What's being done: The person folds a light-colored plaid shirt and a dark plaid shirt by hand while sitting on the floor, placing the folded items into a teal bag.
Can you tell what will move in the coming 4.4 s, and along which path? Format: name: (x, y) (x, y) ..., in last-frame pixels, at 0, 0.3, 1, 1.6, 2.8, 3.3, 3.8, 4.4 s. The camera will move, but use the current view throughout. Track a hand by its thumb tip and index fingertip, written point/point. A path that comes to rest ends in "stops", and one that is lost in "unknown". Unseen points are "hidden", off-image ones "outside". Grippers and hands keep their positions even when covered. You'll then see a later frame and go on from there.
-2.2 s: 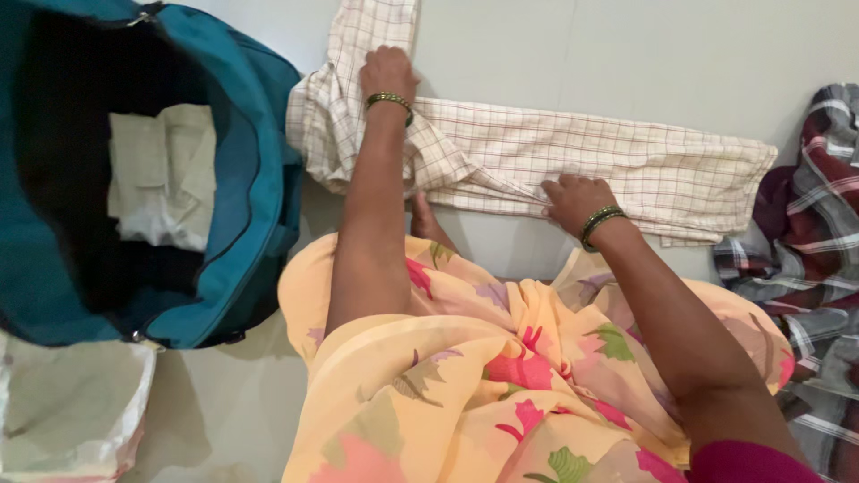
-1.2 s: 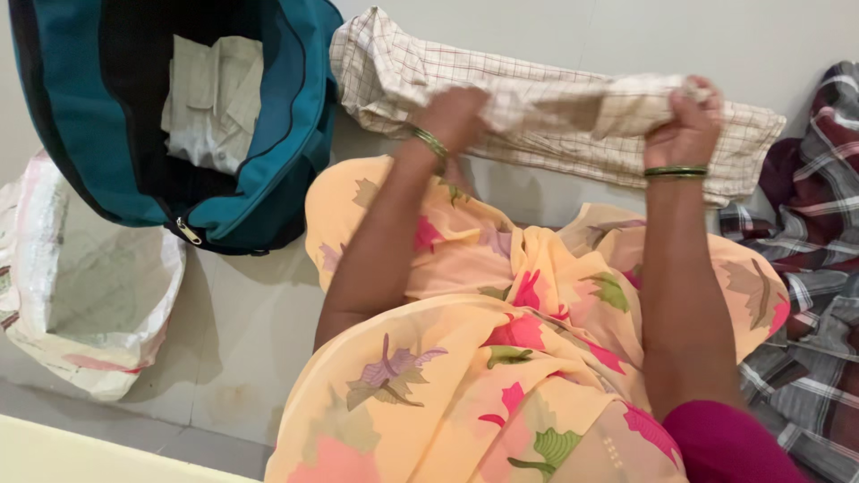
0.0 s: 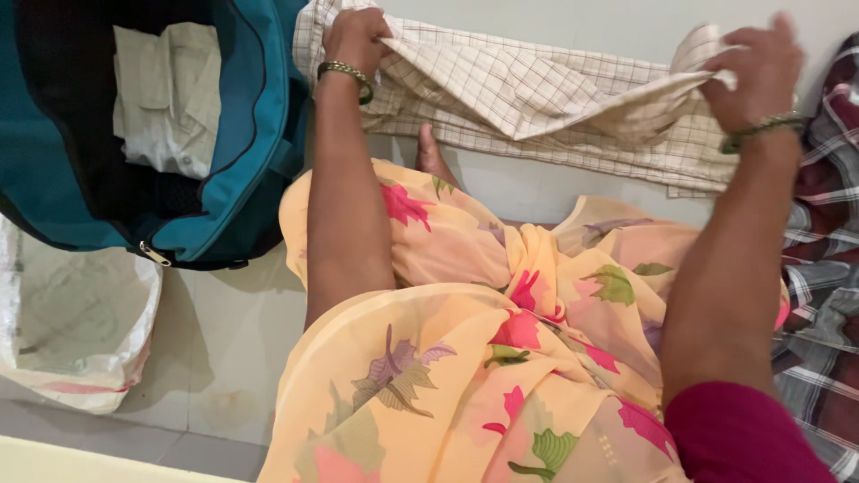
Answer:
light plaid shirt: (537, 101) (553, 105) (569, 94) (577, 88) (547, 97) (544, 90) (539, 94) (546, 92)
left hand: (389, 44)/(384, 34) (391, 44)/(381, 40) (458, 40)/(458, 39) (487, 89)/(489, 85) (418, 52)/(400, 51) (410, 46)/(403, 48) (402, 52)/(389, 66) (386, 30)/(381, 36)
right hand: (714, 87)/(717, 80) (829, 94)/(824, 90) (837, 71)/(836, 55) (810, 89)/(854, 56) (730, 135)/(736, 140) (752, 109)/(740, 128) (729, 131)/(740, 142) (720, 137)/(755, 147)

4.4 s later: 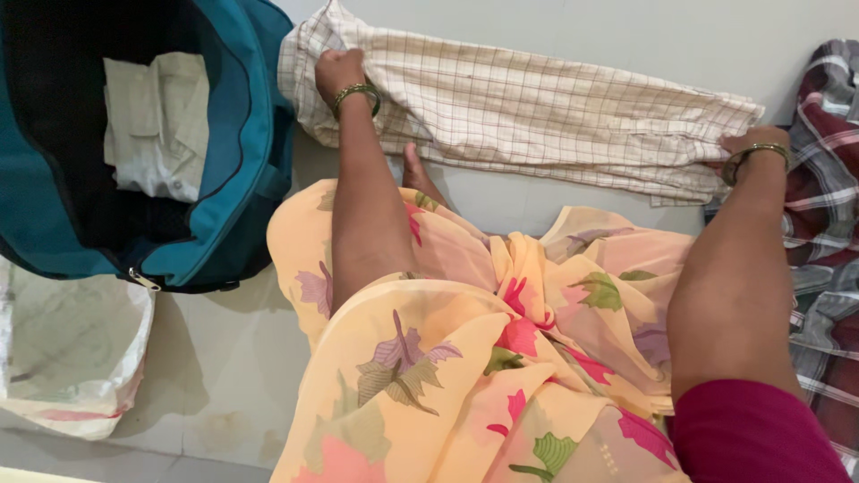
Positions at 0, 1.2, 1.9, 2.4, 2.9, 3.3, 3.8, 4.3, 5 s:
light plaid shirt: (514, 110) (510, 112) (518, 90) (511, 96) (514, 98) (514, 98) (514, 98) (510, 111) (496, 112)
left hand: (356, 54)/(352, 60) (478, 70)/(478, 64) (521, 94)/(508, 58) (446, 78)/(419, 53) (463, 83)/(436, 51) (523, 119)/(521, 84) (457, 85)/(439, 58) (417, 112)/(403, 99) (448, 135)/(452, 132)
right hand: (703, 135)/(740, 142) (681, 83)/(704, 65) (549, 93)/(587, 67) (651, 100)/(689, 86) (639, 99)/(648, 91) (511, 114)/(525, 81) (621, 96)/(652, 76) (633, 132)/(639, 119) (608, 139)/(606, 134)

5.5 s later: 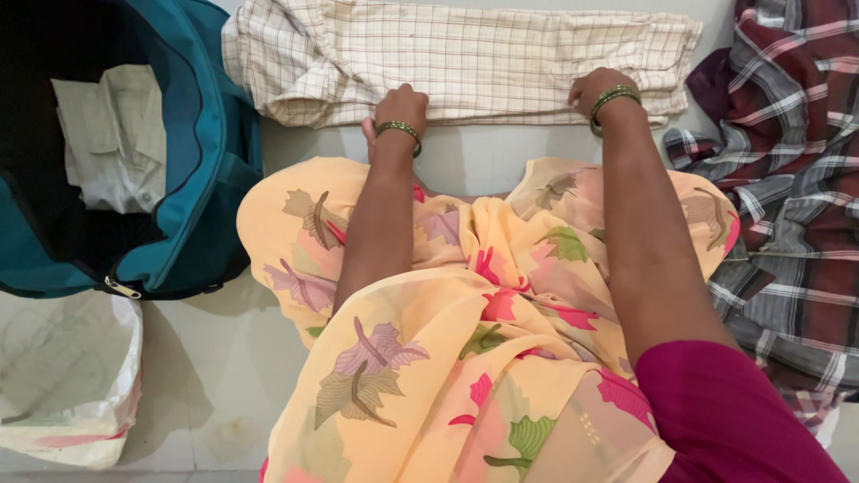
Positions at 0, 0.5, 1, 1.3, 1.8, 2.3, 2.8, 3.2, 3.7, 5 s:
light plaid shirt: (463, 67) (460, 64) (468, 36) (468, 36) (468, 36) (468, 36) (509, 45) (506, 53) (510, 48) (517, 59)
left hand: (416, 110)/(419, 107) (436, 93)/(421, 65) (468, 70)/(441, 34) (446, 56)/(423, 26) (403, 36)/(368, 11) (487, 58)/(467, 23) (477, 58)/(447, 23) (455, 29)/outside (363, 11)/(365, 27) (360, 118)/(348, 88)
right hand: (580, 105)/(573, 101) (622, 58)/(641, 38) (482, 89)/(496, 45) (538, 61)/(562, 29) (610, 31)/(647, 10) (508, 56)/(522, 23) (605, 42)/(631, 12) (492, 69)/(511, 37) (490, 62)/(510, 29) (489, 68)/(508, 37)

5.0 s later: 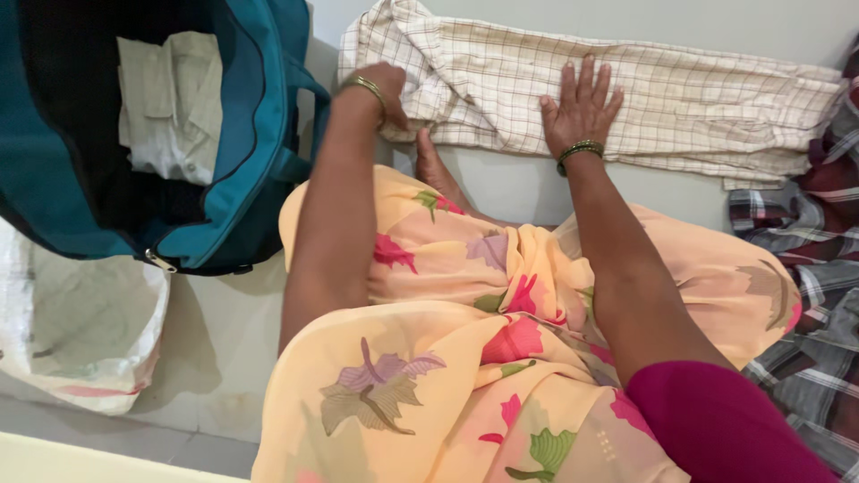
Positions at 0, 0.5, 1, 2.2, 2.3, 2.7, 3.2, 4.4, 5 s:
light plaid shirt: (580, 98) (581, 99) (590, 95) (555, 88) (555, 88) (555, 88) (555, 88) (565, 85) (568, 83)
left hand: (401, 125)/(394, 92) (389, 89)/(371, 79) (410, 10)/(402, 29) (544, 97)/(544, 70) (549, 102)/(536, 65) (524, 78)/(505, 39) (508, 70)/(489, 30) (536, 142)/(530, 135) (530, 151)/(532, 134)
right hand: (544, 95)/(569, 64) (546, 97)/(570, 66) (555, 94)/(580, 62) (565, 92)/(592, 62) (555, 96)/(582, 67) (575, 85)/(608, 53) (718, 104)/(770, 61) (705, 121)/(695, 140) (748, 99)/(745, 120)

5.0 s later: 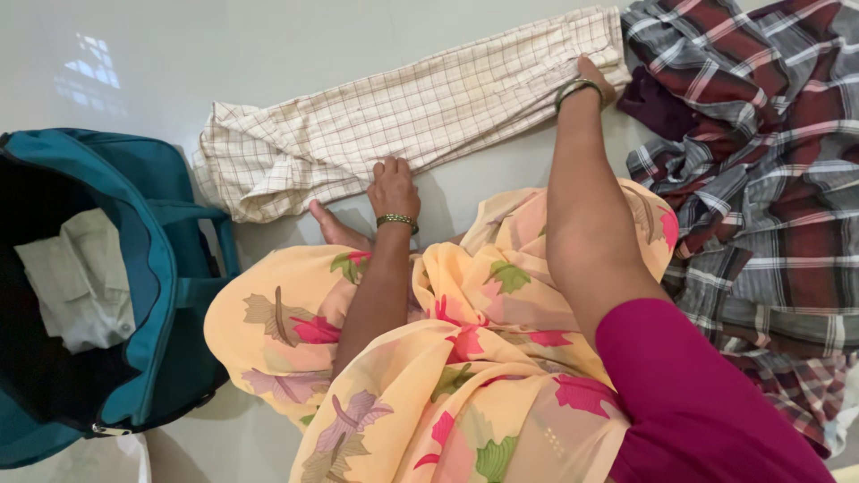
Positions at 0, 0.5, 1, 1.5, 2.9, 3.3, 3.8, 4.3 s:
left hand: (413, 183)/(406, 169) (414, 182)/(405, 161) (392, 165)/(387, 152) (392, 162)/(384, 143) (395, 108)/(374, 76) (383, 108)/(357, 82) (320, 96)/(280, 77) (252, 101)/(206, 85)
right hand: (584, 54)/(594, 70) (604, 74)/(626, 72) (413, 128)/(406, 98) (499, 75)/(530, 50) (438, 88)/(430, 58) (425, 101)/(444, 59) stops

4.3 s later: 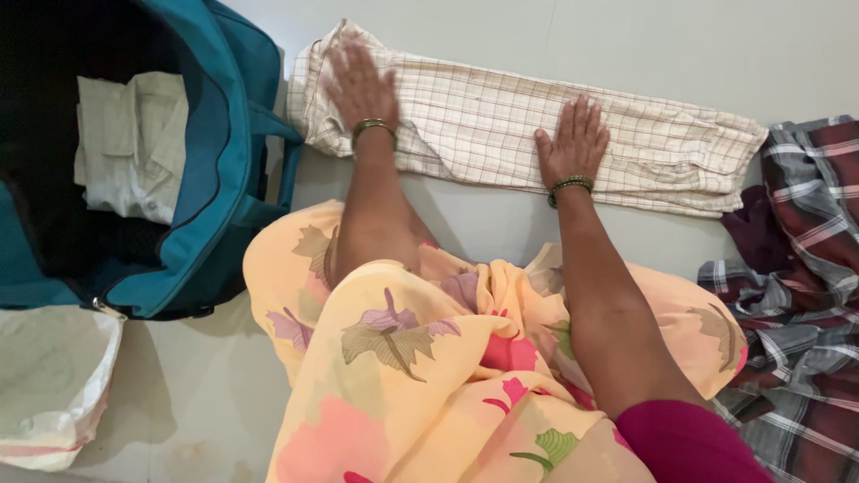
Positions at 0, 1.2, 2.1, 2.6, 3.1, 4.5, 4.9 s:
left hand: (389, 69)/(355, 39) (493, 140)/(492, 106) (451, 111)/(424, 76) (503, 136)/(490, 107) (430, 106)/(401, 76) (516, 139)/(520, 101) (470, 118)/(460, 89)
right hand: (539, 129)/(571, 102) (488, 142)/(503, 111) (605, 119)/(635, 94) (538, 141)/(558, 110) (623, 135)/(656, 120) (509, 139)/(520, 110) (555, 135)/(579, 110)

